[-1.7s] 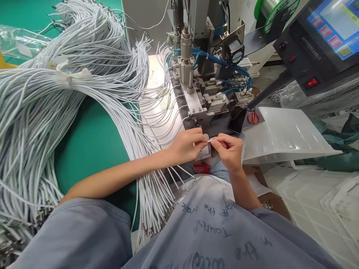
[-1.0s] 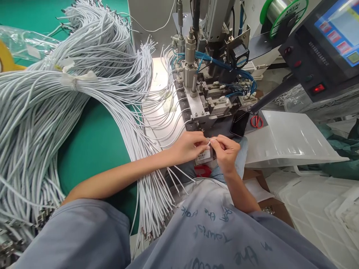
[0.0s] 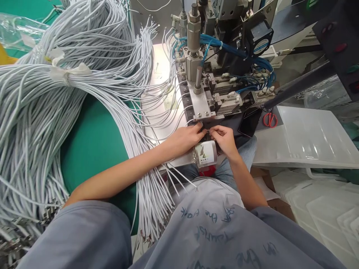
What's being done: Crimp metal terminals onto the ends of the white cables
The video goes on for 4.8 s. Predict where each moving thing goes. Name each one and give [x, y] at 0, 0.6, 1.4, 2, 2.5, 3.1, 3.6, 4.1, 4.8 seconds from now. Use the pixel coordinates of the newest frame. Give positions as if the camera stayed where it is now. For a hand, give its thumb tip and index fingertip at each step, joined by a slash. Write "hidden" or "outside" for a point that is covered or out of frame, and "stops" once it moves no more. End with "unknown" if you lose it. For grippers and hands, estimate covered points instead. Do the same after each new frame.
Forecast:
white cable: [206, 132] [204, 132] [188, 136] [190, 147] [184, 139] [177, 126] stops
white cable: [185, 178] [185, 178] [185, 178] [171, 172] [175, 172] [180, 150] [218, 154] [217, 141] [216, 142]
white cable: hidden hidden hidden hidden hidden hidden hidden [217, 165] [198, 176]
left hand: [196, 136]/[204, 131] [196, 136]/[203, 130] [188, 127]/[187, 131] [200, 131]/[193, 134] [208, 144]/[198, 146] [220, 174]/[225, 165] [213, 154]/[218, 150] [211, 144]/[216, 144] [211, 146]/[216, 149]
right hand: [209, 131]/[209, 133] [207, 128]/[209, 132] [176, 176]/[177, 181] [171, 175]/[169, 179] [171, 178]/[170, 181] [202, 166]/[192, 163] [207, 154]/[211, 147] [223, 147]/[220, 144] [222, 146]/[216, 146]

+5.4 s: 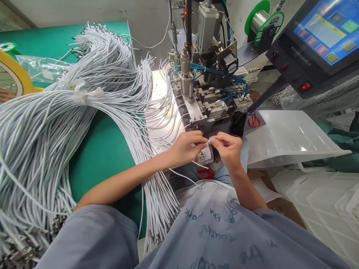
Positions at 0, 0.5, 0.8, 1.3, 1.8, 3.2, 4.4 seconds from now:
white cable: [208, 141] [207, 138] [206, 137] [207, 139] [206, 137] [202, 133] [194, 131]
white cable: [199, 165] [196, 167] [195, 168] [194, 169] [194, 169] hidden [178, 172]
left hand: [208, 144]/[210, 146] [204, 140]/[207, 143] [201, 137]/[203, 139] [207, 142]/[206, 144] [205, 142]/[204, 145] [195, 138]/[200, 135] [184, 136]/[185, 140]
right hand: [210, 139]/[207, 143] [210, 136]/[207, 140] [210, 137]/[208, 144] [210, 135]/[207, 140] [211, 135]/[208, 133] [204, 132]/[204, 134] [211, 134]/[211, 140]

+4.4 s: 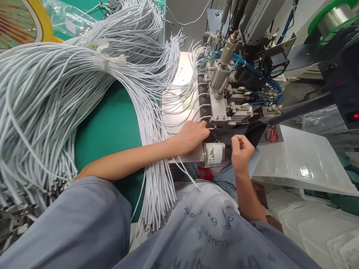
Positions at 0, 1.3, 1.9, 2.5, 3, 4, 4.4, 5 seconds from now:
white cable: [210, 129] [199, 113] [199, 113] [199, 113] [199, 113] [199, 113] hidden hidden
white cable: [183, 167] [224, 141] [222, 142] [220, 137] [217, 133] [218, 132] [213, 134] [213, 131]
left hand: [199, 131]/[198, 136] [223, 144]/[222, 147] [215, 137]/[212, 145] [216, 139]/[215, 143] [211, 134]/[210, 137] [211, 136]/[212, 136] [204, 136]/[202, 139] [207, 136]/[206, 137]
right hand: [230, 138]/[227, 143] [228, 141]/[224, 138] [224, 141]/[221, 148] [225, 136]/[219, 137] [221, 131]/[219, 134] [220, 131]/[219, 133] [218, 130]/[219, 137] [188, 182]/[184, 179]

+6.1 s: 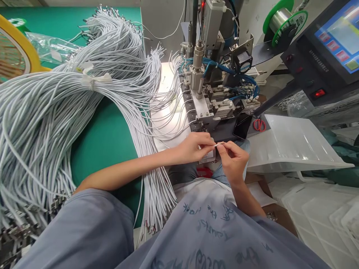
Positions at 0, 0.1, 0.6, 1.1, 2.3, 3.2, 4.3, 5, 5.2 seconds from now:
white cable: [215, 146] [215, 144] [213, 140] [211, 139] [206, 129] [204, 130] [185, 114] stops
white cable: hidden hidden hidden hidden hidden hidden [204, 162] [211, 138] [211, 136]
left hand: [216, 147]/[218, 151] [214, 146]/[216, 151] [207, 141]/[206, 146] [209, 141]/[209, 145] [199, 134]/[203, 133] [195, 135]/[196, 136] [215, 146]/[213, 149] [208, 137]/[214, 141] [208, 137]/[213, 139]
right hand: [219, 144]/[215, 149] [218, 144]/[215, 149] [215, 141]/[213, 147] [214, 136]/[211, 144] [208, 130]/[208, 132] [206, 128]/[209, 133] [194, 161]/[193, 165] [212, 136]/[213, 137] [214, 134]/[211, 135]

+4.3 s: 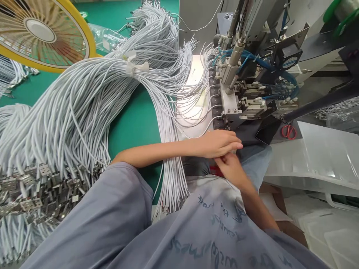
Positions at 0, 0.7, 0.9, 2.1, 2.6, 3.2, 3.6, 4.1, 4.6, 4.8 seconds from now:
white cable: [223, 158] [239, 133] [239, 131] [238, 131] [230, 125] [230, 125] [230, 125] [226, 126] [217, 122] [217, 122]
left hand: [240, 143]/[235, 146] [234, 133]/[239, 138] [233, 132]/[238, 136] [232, 133]/[234, 137] [220, 127]/[222, 129] [221, 129]/[225, 128] [221, 129]/[225, 128] [213, 129]/[212, 133] [209, 122]/[212, 121] [209, 123]/[212, 122]
right hand: [213, 155]/[211, 158] [238, 132]/[238, 134] [240, 131]/[236, 131] [240, 129]/[236, 137] [234, 125]/[231, 127] [231, 126]/[230, 127] [230, 125]/[229, 127] [229, 123]/[232, 130] [196, 162]/[194, 165] [183, 169]/[180, 169]

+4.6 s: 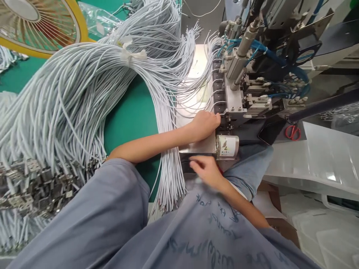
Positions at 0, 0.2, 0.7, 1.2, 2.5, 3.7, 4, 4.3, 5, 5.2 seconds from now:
white cable: [219, 120] [220, 120] [215, 103] [215, 103] [215, 103] [215, 103] hidden hidden hidden hidden
white cable: hidden hidden [194, 139] [244, 133] [237, 131] [231, 124] [232, 124] [228, 125] [218, 121] [218, 121]
left hand: [211, 120]/[214, 119] [211, 120]/[214, 120] [244, 150]/[249, 147] [238, 132]/[239, 134] [229, 130]/[232, 134] [221, 127]/[229, 126] [222, 127]/[226, 127] [218, 127]/[220, 128] [208, 122]/[212, 121] [208, 120]/[212, 121]
right hand: [195, 162]/[193, 164] [181, 167]/[179, 167] [213, 157]/[208, 157] [246, 133]/[242, 131] [242, 129]/[239, 139] [233, 124]/[232, 127] [234, 122]/[233, 125] [233, 123]/[233, 130] [178, 165]/[175, 165] [180, 162]/[177, 166]

